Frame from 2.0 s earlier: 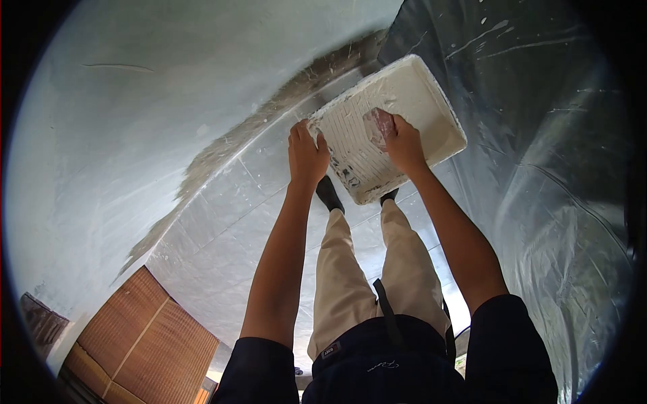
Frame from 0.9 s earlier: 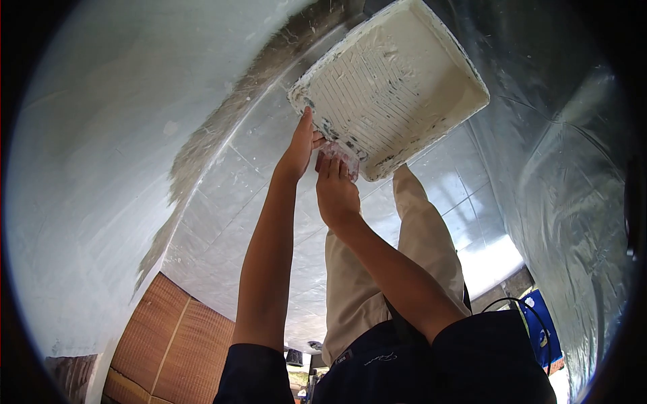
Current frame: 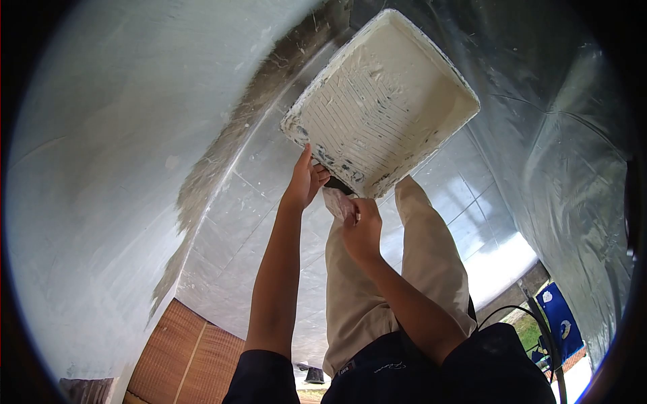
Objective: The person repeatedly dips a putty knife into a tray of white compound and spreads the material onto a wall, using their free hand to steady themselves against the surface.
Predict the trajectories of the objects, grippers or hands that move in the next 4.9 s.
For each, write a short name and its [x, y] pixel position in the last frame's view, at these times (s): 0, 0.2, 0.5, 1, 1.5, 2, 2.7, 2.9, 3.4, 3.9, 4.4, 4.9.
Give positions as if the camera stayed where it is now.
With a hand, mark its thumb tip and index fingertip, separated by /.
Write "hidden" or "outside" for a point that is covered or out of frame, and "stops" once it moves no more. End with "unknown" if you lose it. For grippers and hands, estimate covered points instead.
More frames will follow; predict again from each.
red plastic putty knife: [340, 204] [345, 189] [341, 187] [327, 213] [382, 135] [410, 70] [410, 78] [411, 76] [412, 70] [401, 63] [405, 69] [398, 92]
left hand: [307, 142]/[325, 147] [308, 142]/[324, 144] [307, 141]/[322, 144] [308, 138]/[323, 142] [310, 144]/[320, 145] [305, 148]/[317, 140] [301, 147]/[313, 139] [302, 146]/[314, 139] [302, 147]/[311, 138] [302, 145]/[314, 137] [299, 147]/[317, 141] [291, 153]/[316, 140]
right hand: [350, 214]/[350, 204] [351, 204]/[355, 195] [344, 202]/[348, 193] [331, 222]/[331, 217] [402, 144]/[402, 132] [426, 68]/[421, 51] [427, 75]/[424, 60] [427, 73]/[425, 59] [429, 68]/[425, 53] [415, 60]/[409, 43] [419, 60]/[414, 48] [412, 80]/[408, 68]

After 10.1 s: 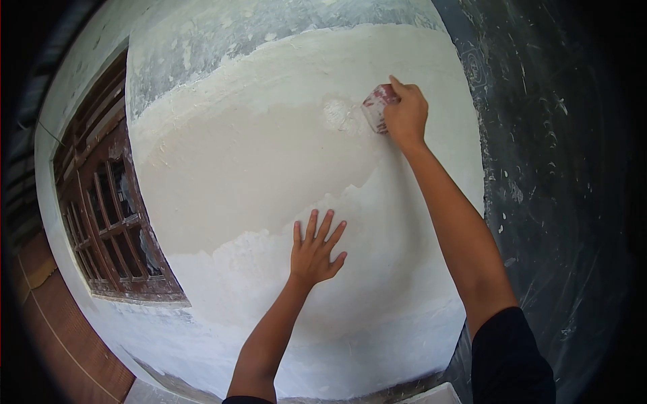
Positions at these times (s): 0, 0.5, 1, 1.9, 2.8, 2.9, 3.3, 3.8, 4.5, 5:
red plastic putty knife: [379, 108] [372, 110] [351, 121] [366, 113] [362, 117] [383, 108] [381, 116] [366, 122] [351, 123] [355, 126]
left hand: [344, 254]/[345, 223] [346, 245]/[343, 213] [367, 229]/[371, 198] [383, 226]/[382, 190] [391, 233]/[394, 201] [392, 237]/[396, 205] [394, 255]/[407, 226] [395, 272]/[409, 243] [372, 242]/[385, 216] [373, 251]/[382, 224]
right hand: [390, 105]/[384, 79] [389, 105]/[380, 79] [370, 110]/[357, 86] [383, 104]/[377, 82] [386, 106]/[378, 82] [395, 107]/[390, 81] [400, 113]/[394, 88] [390, 111]/[381, 89] [370, 111]/[358, 89] [377, 114]/[368, 91]

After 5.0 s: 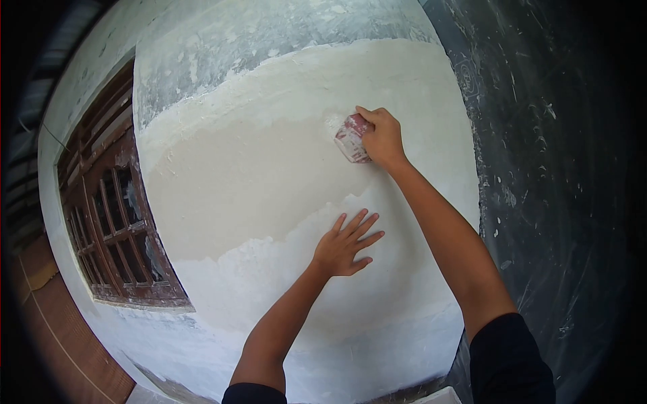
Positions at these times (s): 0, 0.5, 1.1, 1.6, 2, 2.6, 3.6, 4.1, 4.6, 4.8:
red plastic putty knife: [354, 138] [353, 131] [358, 124] [360, 130] [378, 124] [379, 129] [377, 118] [384, 144] [415, 216] [429, 260]
left hand: [372, 257]/[381, 231] [345, 236]/[375, 227] [354, 233]/[378, 227] [353, 237]/[372, 229] [356, 236]/[367, 235] [361, 238]/[361, 237] [365, 240]/[367, 233] [372, 247]/[386, 225] [394, 289]/[397, 287] [408, 323]/[402, 320]
right hand: [374, 127]/[366, 105] [372, 122]/[359, 101] [375, 121]/[369, 96] [374, 124]/[367, 100] [393, 123]/[389, 100] [392, 127]/[387, 104] [388, 118]/[387, 94] [401, 139]/[397, 115] [431, 208]/[423, 188] [443, 250]/[437, 235]

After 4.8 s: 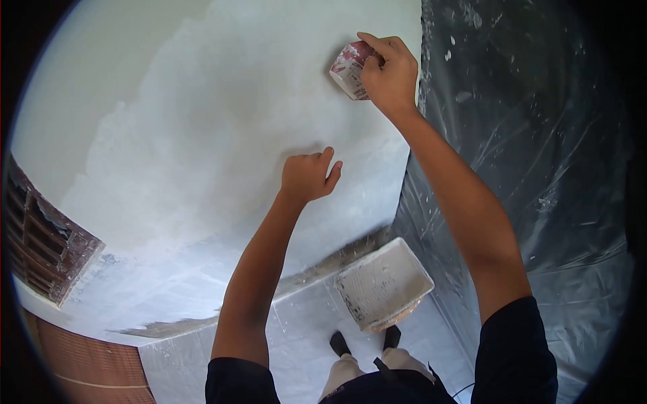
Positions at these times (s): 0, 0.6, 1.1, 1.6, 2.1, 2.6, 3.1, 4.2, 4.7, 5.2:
red plastic putty knife: [353, 71] [394, 218] [395, 266] [398, 275] [405, 275] [406, 278] [404, 278] [404, 282] [401, 285] [389, 286]
left hand: [336, 164]/[327, 160] [345, 254]/[340, 254] [341, 295]/[333, 294] [330, 308]/[331, 303] [339, 301]/[342, 302] stops
right hand: [374, 58]/[362, 38] [402, 207]/[395, 199] [399, 255]/[395, 250] [405, 266]/[399, 261] [413, 268]/[409, 259] [413, 273]/[412, 263] [411, 274]/[410, 265] [412, 277]/[409, 270] [408, 280]/[406, 274] [397, 279]/[397, 272]

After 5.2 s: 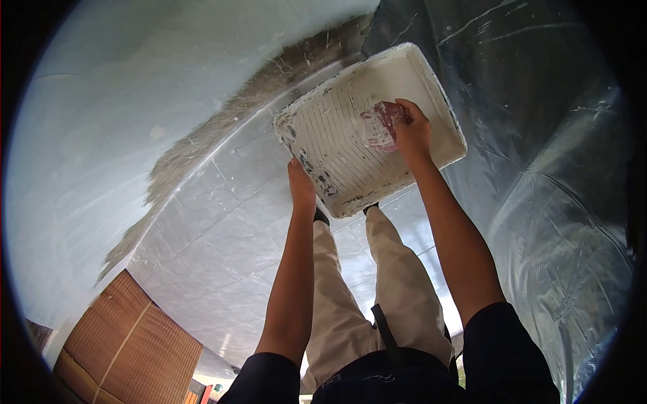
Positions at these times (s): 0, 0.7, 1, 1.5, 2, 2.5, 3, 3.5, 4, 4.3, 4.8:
red plastic putty knife: [382, 126] outside hidden hidden hidden hidden hidden hidden hidden hidden hidden
left hand: [292, 159]/[300, 155] [192, 24]/outside unknown
right hand: [398, 116]/[397, 101] outside unknown

